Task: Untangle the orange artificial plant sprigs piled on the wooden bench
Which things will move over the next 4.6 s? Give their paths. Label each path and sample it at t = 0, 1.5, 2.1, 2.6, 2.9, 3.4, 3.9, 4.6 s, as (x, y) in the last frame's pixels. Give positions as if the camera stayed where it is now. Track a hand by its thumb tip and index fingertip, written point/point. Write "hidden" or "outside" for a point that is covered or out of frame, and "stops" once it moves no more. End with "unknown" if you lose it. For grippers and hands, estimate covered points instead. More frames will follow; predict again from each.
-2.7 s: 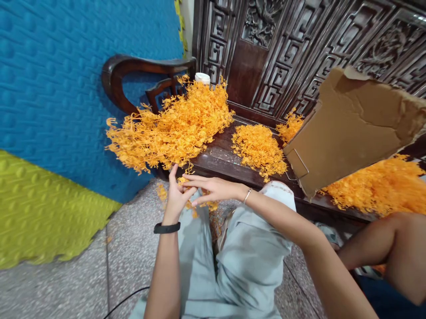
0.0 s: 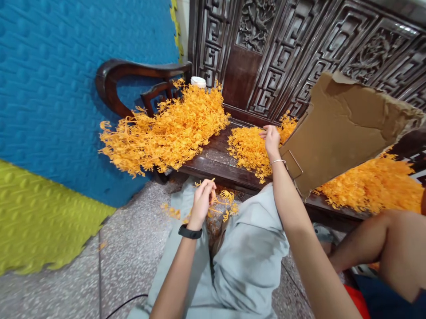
orange branching plastic plant sprig: (208, 204) (199, 195) (204, 195) (200, 190) (207, 190) (202, 186) (202, 187) (208, 188)
left hand: (214, 182)/(214, 190) (203, 184)/(199, 183) (211, 188)/(210, 195) (208, 182)/(209, 181) (208, 180)/(210, 186) (205, 181)/(203, 191) (204, 182)/(205, 191) (205, 180)/(209, 189)
right hand: (270, 126)/(263, 128) (198, 185)/(212, 186) (192, 177)/(206, 181) (193, 162)/(202, 169) (194, 158)/(202, 165) (207, 140)/(212, 152) unknown

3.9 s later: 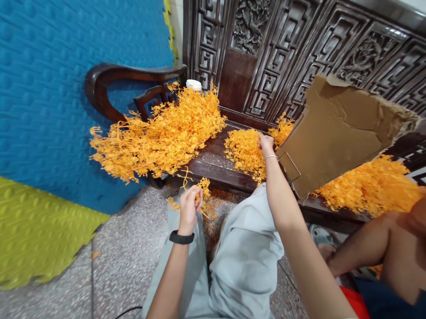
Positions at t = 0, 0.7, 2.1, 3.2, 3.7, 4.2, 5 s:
left hand: (200, 188)/(201, 197) (200, 186)/(205, 195) (191, 183)/(197, 197) (194, 185)/(197, 197) (192, 185)/(196, 198) (192, 186)/(196, 198) (198, 185)/(200, 200)

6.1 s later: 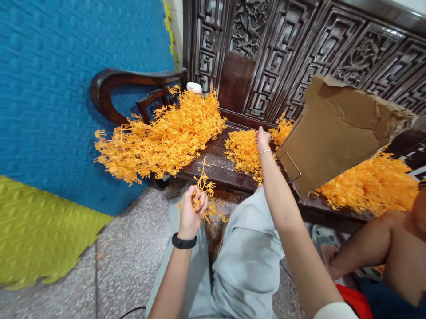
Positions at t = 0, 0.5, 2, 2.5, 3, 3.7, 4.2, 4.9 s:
orange branching plastic plant sprig: (203, 192) (205, 193) (200, 191) (202, 192) (203, 192) (194, 195) (194, 194) (203, 193)
left hand: (195, 185)/(197, 201) (197, 184)/(198, 200) (193, 185)/(192, 201) (194, 188)/(194, 207) (194, 187)/(194, 205) (178, 187)/(182, 208) (179, 187)/(182, 207) (194, 189)/(195, 207)
right hand: (261, 128)/(255, 133) (262, 134)/(260, 134) (199, 160)/(203, 167) (260, 133)/(261, 137) (268, 141)/(265, 141) (204, 165)/(207, 170) (193, 184)/(201, 190) (254, 128)/(252, 134)

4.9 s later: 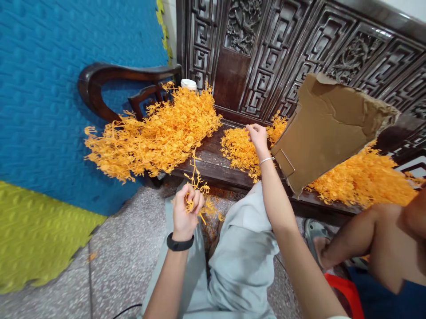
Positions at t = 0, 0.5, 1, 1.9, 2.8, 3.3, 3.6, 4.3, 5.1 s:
orange branching plastic plant sprig: (198, 190) (197, 188) (196, 188) hidden (188, 191) (182, 198) (183, 195) (193, 193) (188, 194)

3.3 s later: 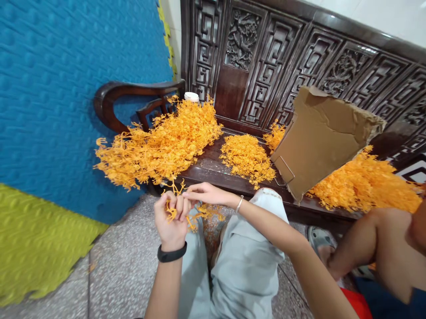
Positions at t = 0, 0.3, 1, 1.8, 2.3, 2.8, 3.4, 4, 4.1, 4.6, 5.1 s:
orange branching plastic plant sprig: (186, 204) (187, 202) (197, 199) (192, 200) (190, 202) (188, 200) (186, 199) (191, 196) (192, 196) (193, 196) (187, 196)
left hand: (167, 192)/(172, 211) (171, 191)/(174, 208) (189, 191)/(189, 208) (186, 189)/(191, 186) (189, 190)/(191, 186) (186, 190)/(187, 187) (185, 189)/(186, 187) (193, 187)/(192, 191) (193, 187)/(193, 191) (176, 187)/(191, 199) (170, 190)/(180, 193)
right hand: (183, 196)/(189, 203) (184, 189)/(189, 196) (230, 144)/(229, 151) (256, 150)/(256, 150) (257, 142)/(256, 145) (199, 158)/(204, 168) (182, 173)/(191, 188) (191, 161)/(198, 178) (193, 157)/(200, 175) (193, 155)/(200, 172) (269, 138)/(265, 144)

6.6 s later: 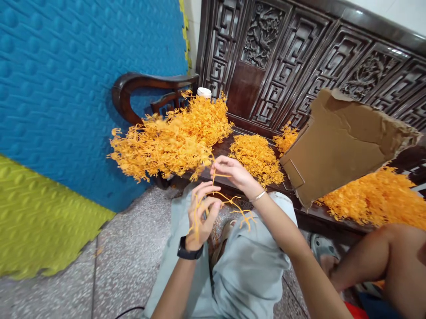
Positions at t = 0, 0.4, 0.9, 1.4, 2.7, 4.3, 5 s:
orange branching plastic plant sprig: (213, 184) (229, 161) (203, 193) (189, 200) (203, 195) (207, 191) (209, 187)
left hand: (218, 202)/(226, 206) (217, 204)/(226, 207) (191, 194)/(204, 182) (192, 184)/(193, 183) (210, 191)/(210, 199) (216, 191)/(216, 198) (214, 189)/(215, 196)
right hand: (214, 167)/(215, 169) (231, 156)/(232, 158) (207, 191)/(206, 193) (199, 201)/(199, 204) (225, 153)/(231, 163) unknown

